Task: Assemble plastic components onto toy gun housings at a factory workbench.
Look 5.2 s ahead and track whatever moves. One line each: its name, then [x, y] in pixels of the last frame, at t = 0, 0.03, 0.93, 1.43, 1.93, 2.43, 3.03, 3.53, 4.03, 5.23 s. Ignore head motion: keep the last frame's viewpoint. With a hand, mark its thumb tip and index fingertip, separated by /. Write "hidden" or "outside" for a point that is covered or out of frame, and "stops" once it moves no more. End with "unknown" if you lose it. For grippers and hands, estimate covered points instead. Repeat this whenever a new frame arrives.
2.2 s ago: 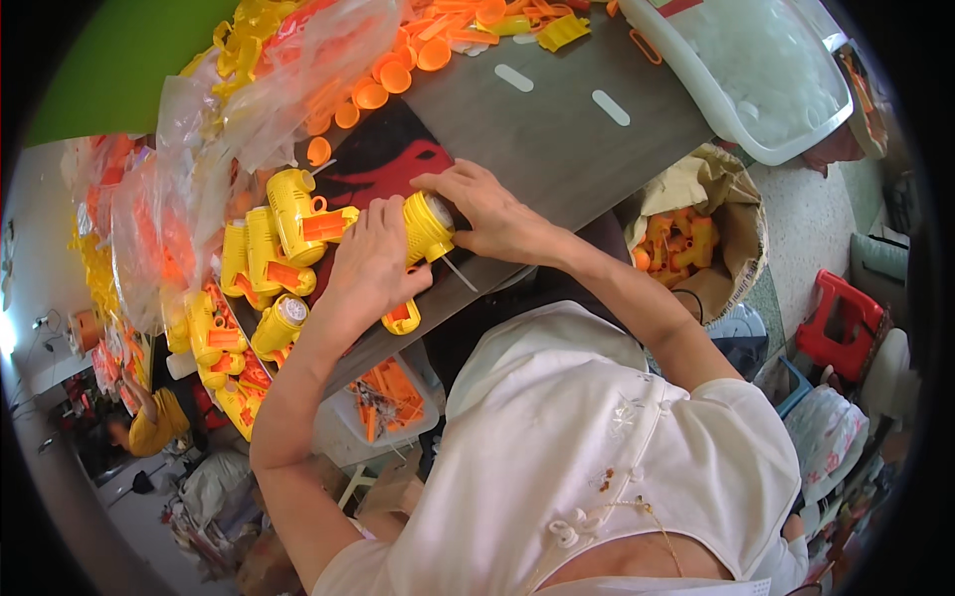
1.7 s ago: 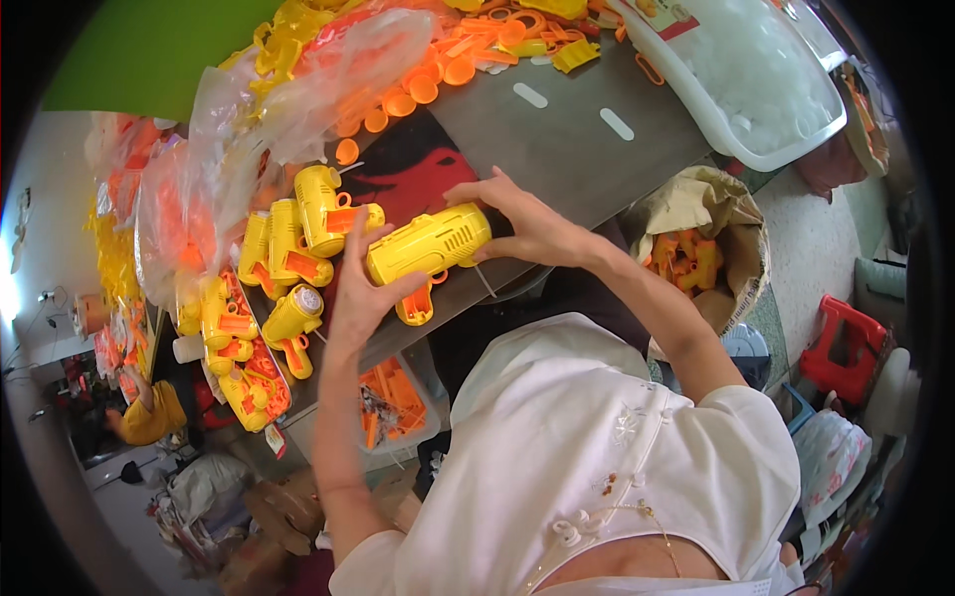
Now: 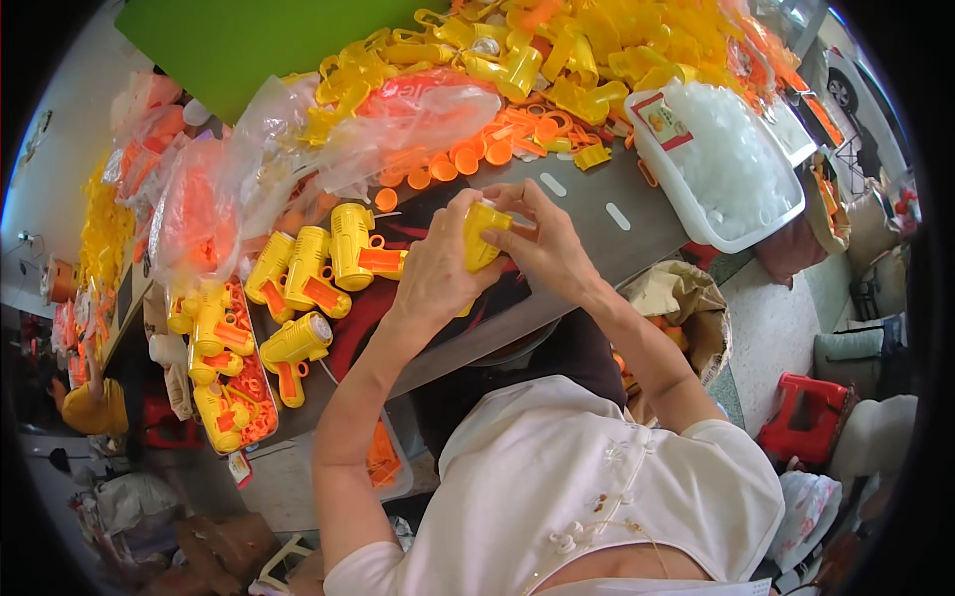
yellow toy gun housing: [480, 238] [481, 238] [482, 244] [484, 236] [403, 264] [397, 288] [397, 289] [356, 323] [389, 309] [400, 285]
left hand: [503, 263]/[476, 195] [505, 262]/[477, 194] [505, 266]/[479, 200] [501, 265]/[465, 216] [399, 262]/[382, 215] [381, 298]/[365, 245] [391, 316]/[365, 236] [361, 321]/[316, 288] [416, 325]/[368, 278] [427, 305]/[376, 254]
right hand: [484, 241]/[500, 209] [485, 238]/[501, 209] [491, 238]/[506, 220] [478, 252]/[468, 208] [488, 286]/[475, 245] [472, 305]/[463, 270] [480, 319]/[483, 276] [502, 357]/[485, 340] [536, 274]/[522, 268] [496, 253]/[477, 246]

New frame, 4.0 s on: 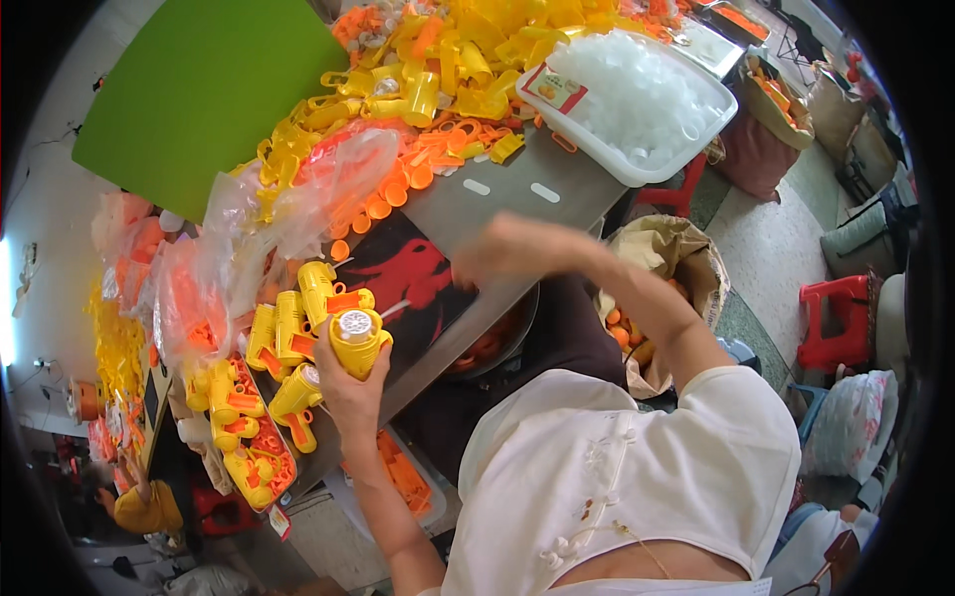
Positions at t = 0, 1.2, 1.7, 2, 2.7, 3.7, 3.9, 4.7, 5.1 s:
yellow toy gun housing: [357, 340] [360, 316] [373, 309] [389, 288] [377, 285] [366, 312] [354, 356] [360, 248] [350, 282]
wide orange muzzle ring: hidden [436, 269] [390, 257] [393, 264] [386, 262] [359, 284] [312, 329] [325, 243] [305, 278]
narrow orange strip: hidden hidden hidden hidden hidden hidden hidden [377, 260] [368, 291]
left hand: [385, 348]/[331, 318] [388, 327]/[333, 295] [399, 319]/[356, 286] [411, 305]/[373, 260] [402, 302]/[368, 254] [375, 318]/[342, 275] [324, 353]/[340, 318] [339, 252]/[328, 240] [369, 279]/[320, 268]
right hand: [481, 272]/[469, 270] [447, 265]/[428, 264] [415, 281]/[373, 249] [425, 273]/[372, 257] [422, 268]/[369, 261] [399, 193]/[400, 207] [436, 156]/[427, 152] [396, 257]/[402, 258] [394, 281]/[387, 241]

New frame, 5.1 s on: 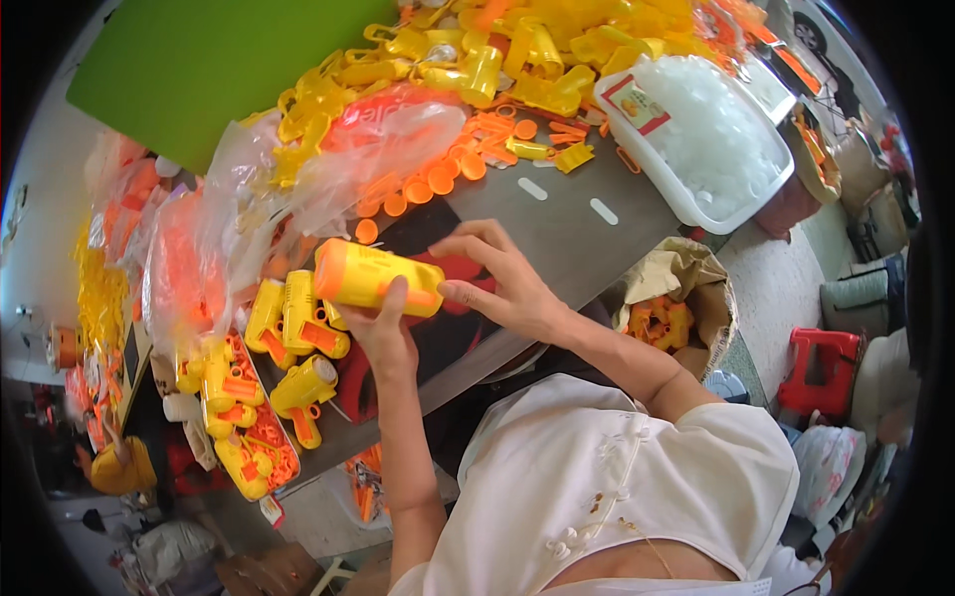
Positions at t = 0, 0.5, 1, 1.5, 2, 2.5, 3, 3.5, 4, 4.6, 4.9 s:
yellow toy gun housing: [382, 280] [405, 293] [428, 307] [434, 300] [410, 317] [442, 297] [447, 304] [496, 335] [427, 337] [408, 311] [412, 318]
wide orange muzzle ring: [330, 270] [341, 294] hidden hidden hidden hidden hidden hidden hidden [431, 378] hidden
narrow orange strip: [403, 294] [402, 317] hidden hidden hidden [414, 310] [430, 309] [411, 330] [394, 350] hidden hidden
large orange round cap: hidden hidden hidden hidden hidden [451, 262] [451, 278] [434, 299] [417, 319] [383, 296] [390, 301]
small orange end cap: hidden hidden hidden hidden hidden hidden [461, 197] [461, 197] [464, 198] [463, 269] [460, 273]
left hand: [407, 282]/[346, 257] [395, 336]/[316, 306] [443, 331]/[403, 301] [448, 320]/[401, 284] [431, 341]/[395, 306] [465, 315]/[420, 280] [474, 310]/[425, 261] [510, 341]/[491, 299] [451, 348]/[391, 311] [424, 323]/[362, 292] unknown
right hand: [442, 292]/[436, 243] [442, 318]/[424, 254] [478, 149]/[481, 126] [486, 158]/[483, 152] [466, 159]/[461, 135] [453, 251]/[433, 237] [465, 279]/[446, 253] [452, 293]/[456, 301] [467, 213]/[465, 201] [458, 255]/[451, 257] [463, 256]/[433, 253]

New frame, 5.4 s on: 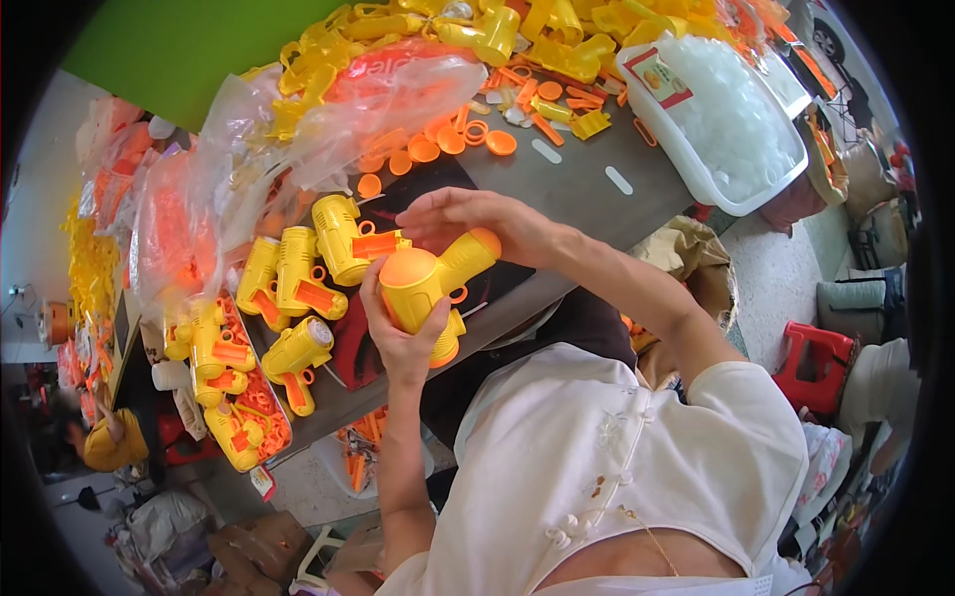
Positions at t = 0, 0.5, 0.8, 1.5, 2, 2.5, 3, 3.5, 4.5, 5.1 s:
yellow toy gun housing: [425, 289] [451, 304] [412, 292] [411, 299] [421, 269] [412, 285] [409, 285] [412, 276] [436, 281] [439, 274]
wide orange muzzle ring: hidden hidden [378, 256] [360, 264] [380, 239] [372, 255] [369, 259] [382, 245] [438, 247] [470, 234]
large orange round cap: [407, 268] [449, 307] [447, 339] [447, 331] hidden hidden hidden hidden hidden hidden
small orange end cap: [486, 243] [489, 256] [490, 264] [492, 278] [494, 261] [480, 278] [475, 279] [469, 305] [458, 355] [452, 344]
thin orange ring: [475, 131] [475, 131] [475, 131] [476, 138] [459, 201] [442, 231] [448, 214] [422, 249] hidden [479, 267]
left hand: [445, 301]/[382, 259] [469, 323]/[419, 289] [385, 294]/[381, 265] [393, 276]/[370, 259] [426, 249]/[385, 236] [416, 267]/[375, 250] [413, 270]/[375, 256] [427, 268]/[360, 235] [461, 275]/[416, 209] [424, 298]/[401, 268]
right hand: [449, 204]/[416, 218] [438, 235]/[457, 269] [465, 276]/[469, 267] [488, 142]/[479, 142] [475, 195]/[453, 184] [456, 237]/[435, 211] [464, 220]/[445, 196] [439, 266]/[419, 231] [564, 196]/[561, 182] [561, 160]/[559, 155]

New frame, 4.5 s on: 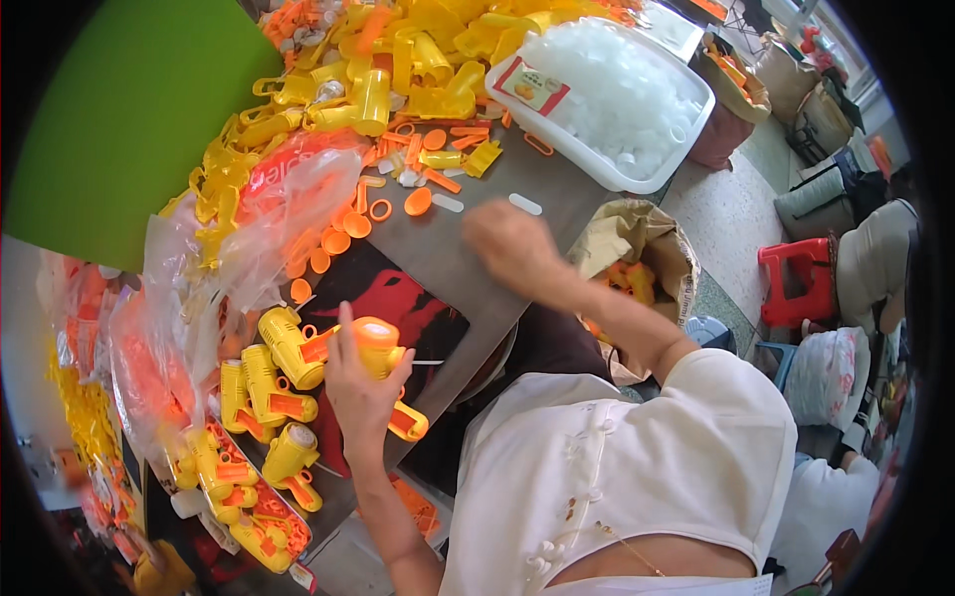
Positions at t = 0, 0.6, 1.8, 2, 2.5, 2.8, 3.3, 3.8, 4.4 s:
yellow toy gun housing: [382, 365] [390, 353] [393, 345] [388, 352] [386, 353] [389, 340] [384, 347] [387, 342] [390, 349]
wide orange muzzle ring: [373, 334] [404, 307] [405, 305] [403, 310] [398, 313] [402, 298] [394, 303] [397, 296] hidden
small orange end cap: [419, 429] [421, 416] [429, 412] [426, 415] [425, 417] [429, 403] stops
small oval label sticker: hidden hidden hidden hidden hidden hidden [449, 176] [435, 208] [373, 351]
left hand: [404, 352]/[341, 307] [380, 381]/[351, 360] [356, 380]/[349, 361] [356, 383]/[349, 365] [352, 385]/[344, 366] [358, 374]/[350, 356] [356, 379]/[346, 364] [374, 374]/[354, 361] [376, 368]/[358, 359]
right hand: [477, 240]/[470, 228] [460, 209]/[457, 205] [424, 187]/[405, 180] [466, 188]/[437, 191] [461, 198]/[471, 187] [457, 199]/[470, 184] [442, 192]/[455, 185] [448, 204]/[454, 198] [383, 327]/[383, 309]

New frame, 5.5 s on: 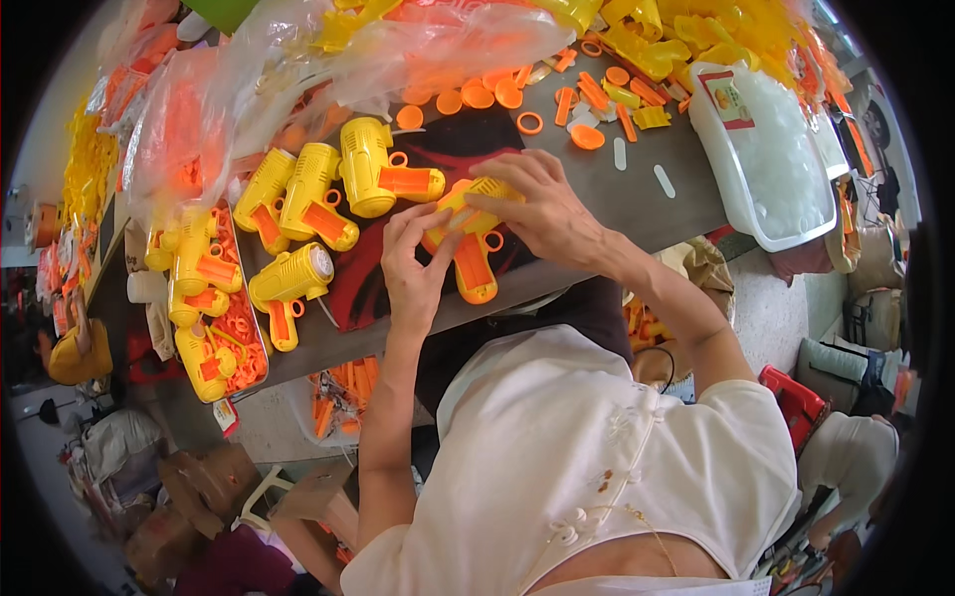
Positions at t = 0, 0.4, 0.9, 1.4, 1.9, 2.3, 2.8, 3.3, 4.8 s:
large orange round cap: hidden hidden [427, 233] [478, 195] [497, 194] stops
small orange end cap: [480, 297] [477, 296] [470, 300] [521, 256] [529, 256] [529, 256] [529, 256] [529, 256] [523, 264]
thin orange ring: hidden [513, 219] [488, 234] [465, 248] [443, 262] stops
clear plastic bag of orange parts: [448, 42] [448, 42] [448, 42] [448, 42] [449, 40] [455, 39] [460, 41] [449, 38] [467, 41]
white oval strip: [664, 180] [664, 180] [664, 180] [664, 180] [664, 180] hidden hidden hidden [670, 240]
left hand: [458, 235]/[444, 215] [452, 241]/[454, 225] [417, 254]/[395, 223] [465, 261]/[438, 190] [410, 112]/[409, 95] [424, 93]/[420, 95] [424, 81]/[422, 79] [407, 115]/[408, 101] [442, 216]/[435, 198]
right hand: [503, 220]/[470, 202] [474, 197]/[459, 171] [488, 245]/[457, 187] [560, 93]/[555, 86] [444, 66]/[432, 56] [474, 35]/[447, 9] [474, 91]/[457, 82] [457, 83]/[455, 75] [668, 256]/[676, 241]

